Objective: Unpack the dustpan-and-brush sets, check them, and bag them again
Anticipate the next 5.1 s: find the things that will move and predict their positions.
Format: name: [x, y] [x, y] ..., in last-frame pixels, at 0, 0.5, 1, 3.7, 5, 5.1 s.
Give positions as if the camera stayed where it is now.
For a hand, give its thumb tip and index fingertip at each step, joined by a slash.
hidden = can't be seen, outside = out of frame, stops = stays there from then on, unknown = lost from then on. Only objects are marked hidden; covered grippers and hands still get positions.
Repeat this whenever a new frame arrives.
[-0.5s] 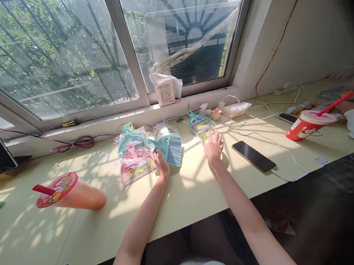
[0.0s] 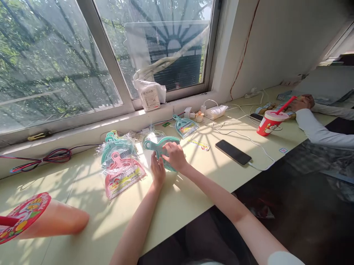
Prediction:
teal dustpan: [168, 149] [164, 151] [173, 161] [167, 150] [165, 149] [162, 148]
teal hand brush: [161, 150] [183, 152] [203, 162] [167, 150] [165, 149] [162, 148]
yellow printed label card: [202, 145] [202, 145] [202, 145] [199, 151] [178, 145] [176, 144]
left hand: [158, 158]/[154, 151] [153, 154]/[156, 151] [159, 155]/[160, 156] [163, 155]/[159, 151] stops
right hand: [162, 154]/[163, 148] [178, 146]/[179, 145] [201, 154]/[202, 153] [202, 153]/[202, 147] unknown

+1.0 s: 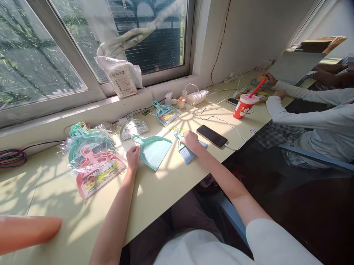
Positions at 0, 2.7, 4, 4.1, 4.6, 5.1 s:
teal dustpan: [154, 151] [146, 141] [144, 140] [140, 139] [145, 140] [144, 141]
teal hand brush: [184, 149] [147, 141] [144, 140] stops
yellow printed label card: [186, 136] [180, 138] [157, 135] [154, 134] [150, 143] [146, 143]
left hand: [139, 147]/[141, 148] [143, 147]/[138, 143] [140, 144]/[137, 142] [140, 144]/[136, 141] [146, 148]/[137, 140] [143, 148]/[135, 140]

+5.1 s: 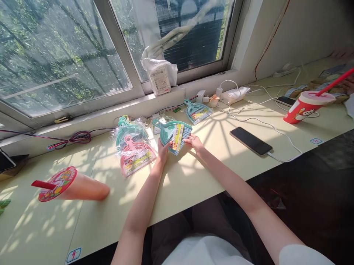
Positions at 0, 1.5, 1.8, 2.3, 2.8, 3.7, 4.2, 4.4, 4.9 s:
teal dustpan: [174, 135] [172, 142] [175, 138] [177, 136] [177, 134] [177, 133] [181, 127] stops
teal hand brush: [173, 135] [170, 141] [173, 137] [176, 135] [175, 132] [176, 132] [180, 125] stops
yellow printed label card: [178, 137] [177, 142] [180, 139] [181, 138] [181, 137] [181, 136] [186, 131] stops
clear plastic bag: [133, 142] [135, 139] [135, 136] [147, 129] [157, 123] [168, 121] [179, 125] stops
left hand: [173, 141]/[167, 134] [146, 138]/[148, 136] [146, 138]/[150, 138] [152, 137]/[156, 134] [160, 134]/[163, 129] [168, 135]/[163, 126] [175, 131]/[173, 125] stops
right hand: [182, 140]/[185, 135] [179, 145]/[180, 139] [182, 143]/[183, 136] [184, 140]/[185, 135] [185, 139]/[185, 133] [184, 139]/[185, 133] [187, 135]/[190, 131] stops

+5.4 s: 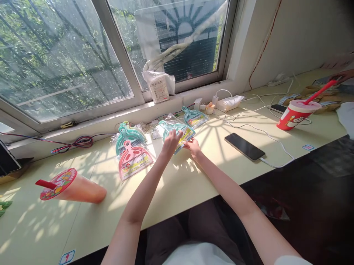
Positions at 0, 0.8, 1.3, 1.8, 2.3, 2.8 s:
teal dustpan: [178, 132] [182, 130] [188, 126] [180, 132] [178, 135] [176, 135]
teal hand brush: [178, 130] [181, 128] [187, 125] [179, 130] [177, 134] [175, 134]
yellow printed label card: [184, 138] [190, 134] [192, 131] [183, 138] [182, 140] [180, 140]
clear plastic bag: [177, 131] [182, 130] [188, 127] [180, 132] [178, 136] [176, 136]
left hand: [173, 139]/[179, 134] [184, 136]/[186, 131] [181, 139]/[187, 137] [176, 141]/[174, 136] unknown
right hand: [182, 142]/[186, 138] [187, 139]/[190, 135] [191, 134]/[194, 131] [187, 139]/[190, 134] [184, 142]/[187, 137] [182, 143]/[185, 138]

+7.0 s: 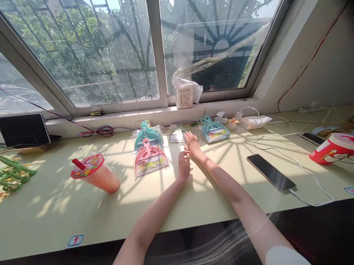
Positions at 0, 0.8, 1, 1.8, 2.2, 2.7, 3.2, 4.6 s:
lime green dustpan: [178, 136] [184, 151] [178, 145] [189, 149] [194, 146] [196, 158] [198, 163] [190, 167]
lime green hand brush: [178, 135] [184, 149] [177, 145] [188, 148] [194, 145] [196, 158] [198, 163] [229, 162]
yellow printed label card: [179, 140] [187, 154] [182, 148] [196, 154] [200, 152] [222, 154] hidden hidden
clear plastic bag: [178, 137] [185, 152] [179, 146] [171, 147] [150, 160] stops
left hand: [187, 154]/[190, 153] [173, 147]/[182, 145] [172, 151]/[174, 146] [166, 142]/[172, 139] [133, 142]/[122, 138] [185, 151]/[184, 159] [184, 157]/[186, 157] [179, 157]/[180, 159]
right hand: [186, 144]/[184, 135] [195, 159]/[189, 161] [192, 159]/[190, 159] [200, 152]/[201, 148] [204, 150]/[205, 148] [221, 150]/[226, 144] unknown

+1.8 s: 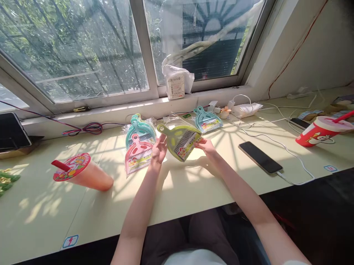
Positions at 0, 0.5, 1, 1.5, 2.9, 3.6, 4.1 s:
lime green dustpan: [181, 141] [187, 138] [189, 150] [192, 154] [184, 158] [184, 161] [186, 162]
lime green hand brush: [181, 140] [186, 136] [189, 150] [192, 155] [222, 151] [209, 156] hidden
yellow printed label card: [189, 146] [193, 143] [215, 144] hidden hidden [227, 150] hidden
clear plastic bag: [163, 140] [140, 155] stops
left hand: [157, 136]/[164, 132] [121, 137]/[109, 134] [178, 143]/[177, 151] [177, 149]/[179, 149] [172, 149]/[173, 151] [174, 148]/[173, 154] [177, 150]/[176, 155]
right hand: [193, 143]/[193, 140] [196, 141]/[197, 139] [214, 140]/[218, 134] unknown

